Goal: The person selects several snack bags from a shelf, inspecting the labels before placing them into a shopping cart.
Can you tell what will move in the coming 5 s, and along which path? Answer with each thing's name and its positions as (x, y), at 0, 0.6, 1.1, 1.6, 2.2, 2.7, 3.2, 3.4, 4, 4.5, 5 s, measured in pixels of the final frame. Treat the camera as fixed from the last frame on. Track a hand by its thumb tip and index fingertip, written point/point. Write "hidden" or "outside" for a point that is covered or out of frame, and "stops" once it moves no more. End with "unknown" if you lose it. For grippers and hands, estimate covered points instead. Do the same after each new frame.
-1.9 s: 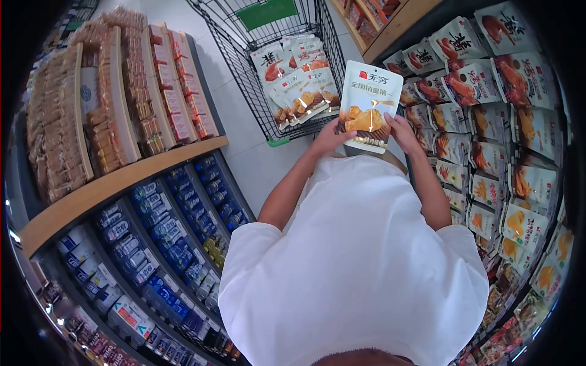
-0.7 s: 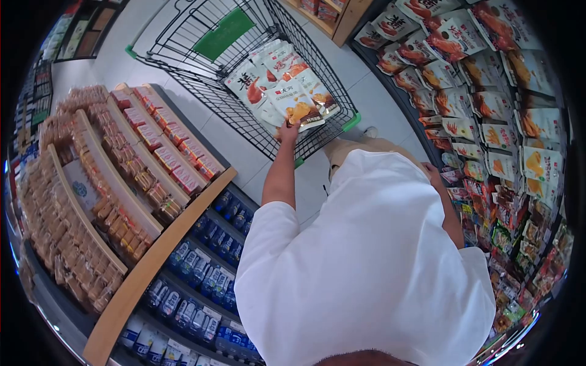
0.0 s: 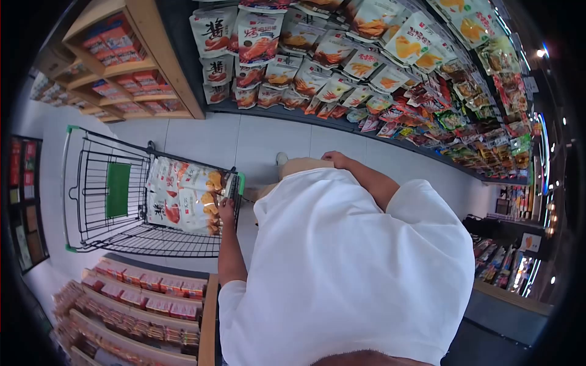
white snack bag with golden chicken picture: outside outside outside outside outside outside (339, 5) outside outside outside outside
left hand: (228, 199)/(227, 196) (242, 183)/(240, 184) (259, 190)/(238, 188) (259, 189)/(243, 186) (252, 198)/(245, 195) (244, 189)/(241, 187) (259, 147)/(259, 144) (260, 152)/(260, 149) (257, 161)/(258, 159) (266, 154)/(267, 152) (318, 73)/(314, 67)
right hand: (324, 162)/(322, 161) (320, 156)/(319, 158) (326, 137)/(324, 140) (336, 15)/(348, 7) outside/(324, 0) (341, 8)/(331, 8) (357, 13)/(346, 13) (354, 8)/(344, 8) (353, 9)/(344, 10) (357, 7)/(352, 13) (363, 11)/(357, 16)

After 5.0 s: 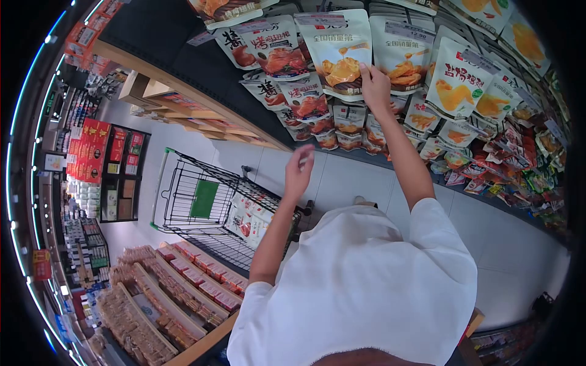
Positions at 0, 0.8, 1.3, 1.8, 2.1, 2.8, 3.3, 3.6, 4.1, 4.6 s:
white snack bag with golden chicken picture: (337, 55) (341, 64) (336, 64) (334, 60) (338, 51) (331, 37) stops
white snack bag with red roast wing picture: (277, 48) (277, 48) (277, 48) (277, 48) (277, 48) (277, 48) (278, 47) (268, 63) (273, 175) (245, 232)
left hand: (311, 156)/(311, 149) (298, 14)/(298, 15) (299, 15)/(297, 12) (300, 14)/(297, 11) (302, 19)/(296, 14) (264, 177)/(267, 174) (270, 236)/(273, 234) (269, 231)/(271, 228) (253, 224)/(261, 218) (251, 243)/(252, 240)
right hand: (362, 65)/(364, 71) (371, 75)/(371, 85) (365, 70)/(365, 81) (365, 68)/(363, 78) (365, 58)/(363, 65) (331, 91)/(337, 75) (288, 59)/(294, 59) (284, 64)/(283, 67) (280, 169)/(280, 172) (269, 213)/(272, 214)

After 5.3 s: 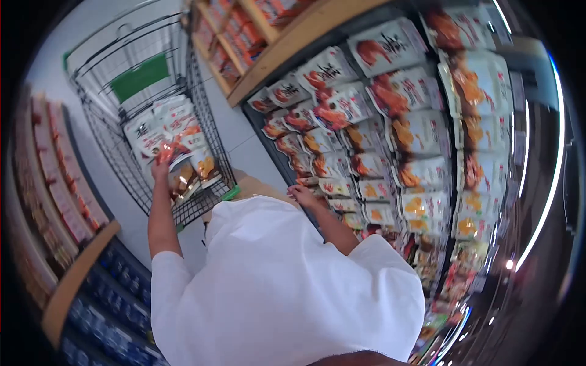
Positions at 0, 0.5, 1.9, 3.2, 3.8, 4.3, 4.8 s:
white snack bag with red roast wing picture: (160, 142) (153, 135) (141, 134) (141, 134) (141, 134) (141, 134) hidden
white snack bag with red roast wing picture: (403, 92) (403, 92) (403, 95) (205, 156) (159, 167) (149, 139) (151, 131)
left hand: (165, 157)/(159, 154) (154, 163)/(152, 158) (204, 179)/(208, 178) (203, 203)/(205, 200) (164, 193)/(166, 191) (148, 154)/(145, 151) (183, 178)/(181, 180)
right hand: (292, 190)/(289, 190) (349, 149)/(346, 148) (402, 114)/(398, 109) (226, 176)/(224, 177) (264, 173)/(263, 174) (290, 198)/(288, 198) (289, 188)/(286, 186)

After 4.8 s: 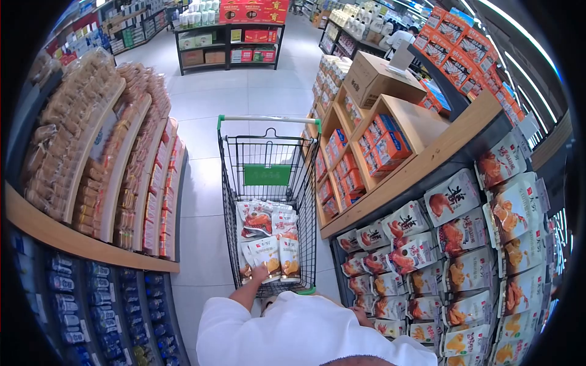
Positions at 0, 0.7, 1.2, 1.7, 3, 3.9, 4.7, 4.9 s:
white snack bag with red roast wing picture: (462, 234) (462, 234) (462, 234) (462, 234) (462, 253) (412, 260) (322, 279) (311, 273)
left hand: (267, 269)/(264, 270) (282, 290)/(278, 292) (287, 292)/(281, 293) (285, 294)/(279, 293) (300, 303)/(300, 303) (376, 301)/(371, 290) (325, 309)/(317, 302) (317, 305)/(310, 296)
right hand: (350, 310)/(348, 309) (339, 308)/(338, 308) (347, 348)/(344, 348) (439, 277)/(438, 273) (464, 271)/(461, 267) (418, 281)/(413, 275) (340, 301)/(333, 292) (328, 300)/(323, 290)

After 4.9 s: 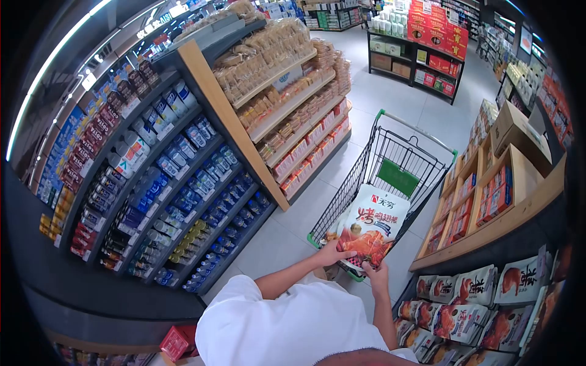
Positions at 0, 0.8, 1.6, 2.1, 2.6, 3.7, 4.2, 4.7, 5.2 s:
white snack bag with red roast wing picture: (372, 227) (397, 224) (357, 253) (355, 228) (372, 204) (377, 200) stops
left hand: (355, 253)/(356, 247) (377, 253)/(378, 244) (346, 268)/(345, 265) (347, 237)/(345, 237) (368, 211)/(366, 212) (338, 250)/(340, 251) (333, 234)/(336, 234) (334, 218)/(336, 214) (340, 215)/(341, 214)
right hand: (365, 263)/(370, 255) (387, 255)/(392, 249) (355, 279)/(353, 279) (381, 290)/(378, 289) (344, 343)/(343, 342) (342, 330)/(340, 329) (355, 309)/(355, 309) (363, 280)/(366, 281) (359, 258)/(362, 259)

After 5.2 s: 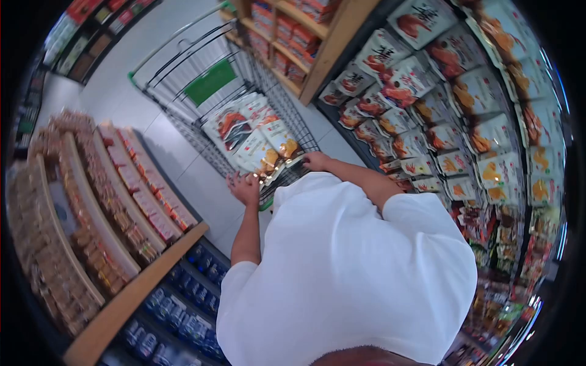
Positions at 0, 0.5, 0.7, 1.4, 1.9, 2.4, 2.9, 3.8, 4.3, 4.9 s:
wire shopping cart with green trim: (231, 114) (229, 102) (224, 103) stops
white snack bag with red roast wing picture: (454, 52) (454, 52) (454, 52) (454, 52) (454, 52) (454, 52) (451, 54) (453, 56) (451, 64) (388, 89)
left hand: (250, 178)/(248, 176) (251, 171)/(249, 170) (247, 169)/(246, 168) (266, 182)/(262, 181) (266, 181)/(262, 182) (262, 182)/(258, 184) (263, 181)/(260, 183) (264, 180)/(260, 181) (265, 179)/(260, 177) (296, 136)/(297, 135)
right hand: (305, 166)/(306, 162) (316, 150)/(313, 149) (330, 156)/(330, 157) (388, 130)/(385, 131) (441, 102)/(439, 98) (457, 81)/(459, 81) (451, 66)/(451, 66) (459, 70)/(456, 68) (460, 81)/(456, 77) (402, 104)/(399, 107)

